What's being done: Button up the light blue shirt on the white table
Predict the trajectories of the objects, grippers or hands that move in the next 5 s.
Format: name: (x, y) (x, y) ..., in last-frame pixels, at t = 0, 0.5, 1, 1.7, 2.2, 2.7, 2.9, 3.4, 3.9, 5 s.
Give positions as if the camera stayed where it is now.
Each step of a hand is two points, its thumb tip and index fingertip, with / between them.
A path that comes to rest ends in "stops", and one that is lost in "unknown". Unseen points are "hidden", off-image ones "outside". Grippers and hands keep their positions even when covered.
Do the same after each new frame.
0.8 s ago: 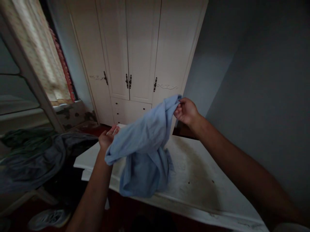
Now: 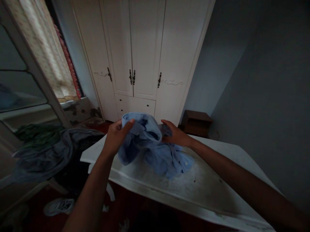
light blue button-up shirt: (150, 147) (138, 156) (162, 162) (165, 176) (159, 166) (160, 165) (160, 166) stops
left hand: (133, 121)/(133, 124) (120, 110)/(128, 117) unknown
right hand: (159, 140)/(160, 122) (181, 121)/(177, 124) (177, 113)/(179, 116) (160, 141)/(161, 141) (157, 135)/(159, 135) (162, 135)/(160, 135) (162, 135)/(161, 135) (161, 137)/(159, 136) (163, 136)/(161, 136) (161, 136)/(161, 138)

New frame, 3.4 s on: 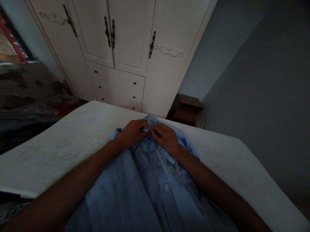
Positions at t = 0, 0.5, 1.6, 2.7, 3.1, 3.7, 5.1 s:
left hand: (150, 131)/(146, 132) (150, 130)/(148, 130) (149, 132)/(147, 131) (150, 133)/(148, 133) (151, 133)/(149, 132) (154, 131)/(146, 129) (151, 127)/(150, 127)

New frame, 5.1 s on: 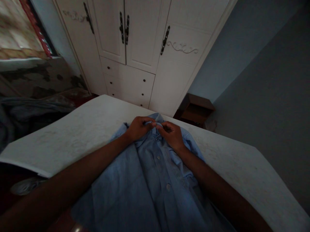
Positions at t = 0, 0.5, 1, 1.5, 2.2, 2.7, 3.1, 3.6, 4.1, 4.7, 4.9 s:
left hand: (157, 124)/(156, 125) (158, 124)/(158, 126) (157, 123)/(156, 122) (156, 128)/(158, 124) (154, 128)/(152, 125) (153, 129)/(149, 126) (155, 129)/(152, 124) (155, 130)/(152, 125) (155, 129)/(152, 124) (157, 126)/(148, 122) (157, 124)/(147, 120)

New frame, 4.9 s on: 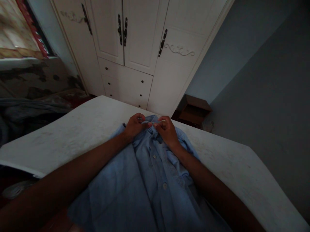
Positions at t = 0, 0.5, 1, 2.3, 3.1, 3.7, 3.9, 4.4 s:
left hand: (155, 125)/(144, 121) (154, 125)/(146, 120) (153, 126)/(148, 121) (151, 127)/(151, 125) (152, 134)/(151, 133) (154, 136)/(152, 137) (156, 134)/(154, 133) (156, 134)/(156, 133)
right hand: (155, 124)/(155, 124) (153, 128)/(150, 126) (154, 128)/(153, 125) (154, 133)/(153, 135) (161, 121)/(164, 119) (152, 132)/(157, 133) (155, 133)/(157, 136) (159, 132)/(161, 136)

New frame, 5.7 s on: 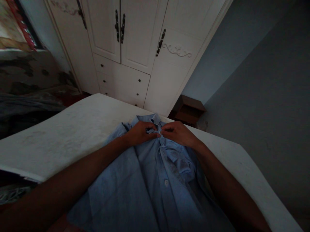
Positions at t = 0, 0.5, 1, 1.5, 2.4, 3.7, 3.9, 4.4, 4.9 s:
light blue button-up shirt: (147, 177) (147, 176) (148, 175) (149, 180) (146, 190) (148, 185) stops
left hand: (160, 136)/(158, 134) (159, 135)/(158, 135) (151, 133)/(155, 133) (162, 150)/(162, 146) (159, 132)/(157, 135) (160, 145)/(155, 147) (160, 145)/(157, 147) (164, 146)/(160, 148) (162, 147)/(160, 149)
right hand: (162, 132)/(164, 138) (161, 134)/(161, 138) (166, 127)/(170, 130) (163, 126)/(166, 128) (169, 170)/(170, 162) (166, 144)/(164, 146) stops

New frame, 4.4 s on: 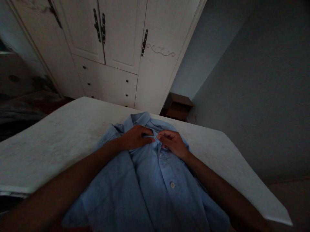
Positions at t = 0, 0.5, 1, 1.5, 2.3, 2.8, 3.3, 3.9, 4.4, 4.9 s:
light blue button-up shirt: (144, 178) (144, 178) (143, 177) (143, 177) (147, 177) (147, 180) (149, 184) (148, 177) stops
left hand: (156, 140)/(152, 143) (154, 142)/(152, 144) (153, 144)/(150, 147) (152, 144)/(149, 147) (149, 138)/(145, 139) (154, 147)/(159, 144) unknown
right hand: (157, 136)/(156, 139) (157, 137)/(155, 139) (155, 138)/(153, 141) (154, 139)/(155, 143) (161, 133)/(161, 137) (165, 130)/(164, 133) (168, 133)/(170, 137) (165, 140)/(165, 143) (167, 139)/(165, 142) (167, 138)/(166, 140)

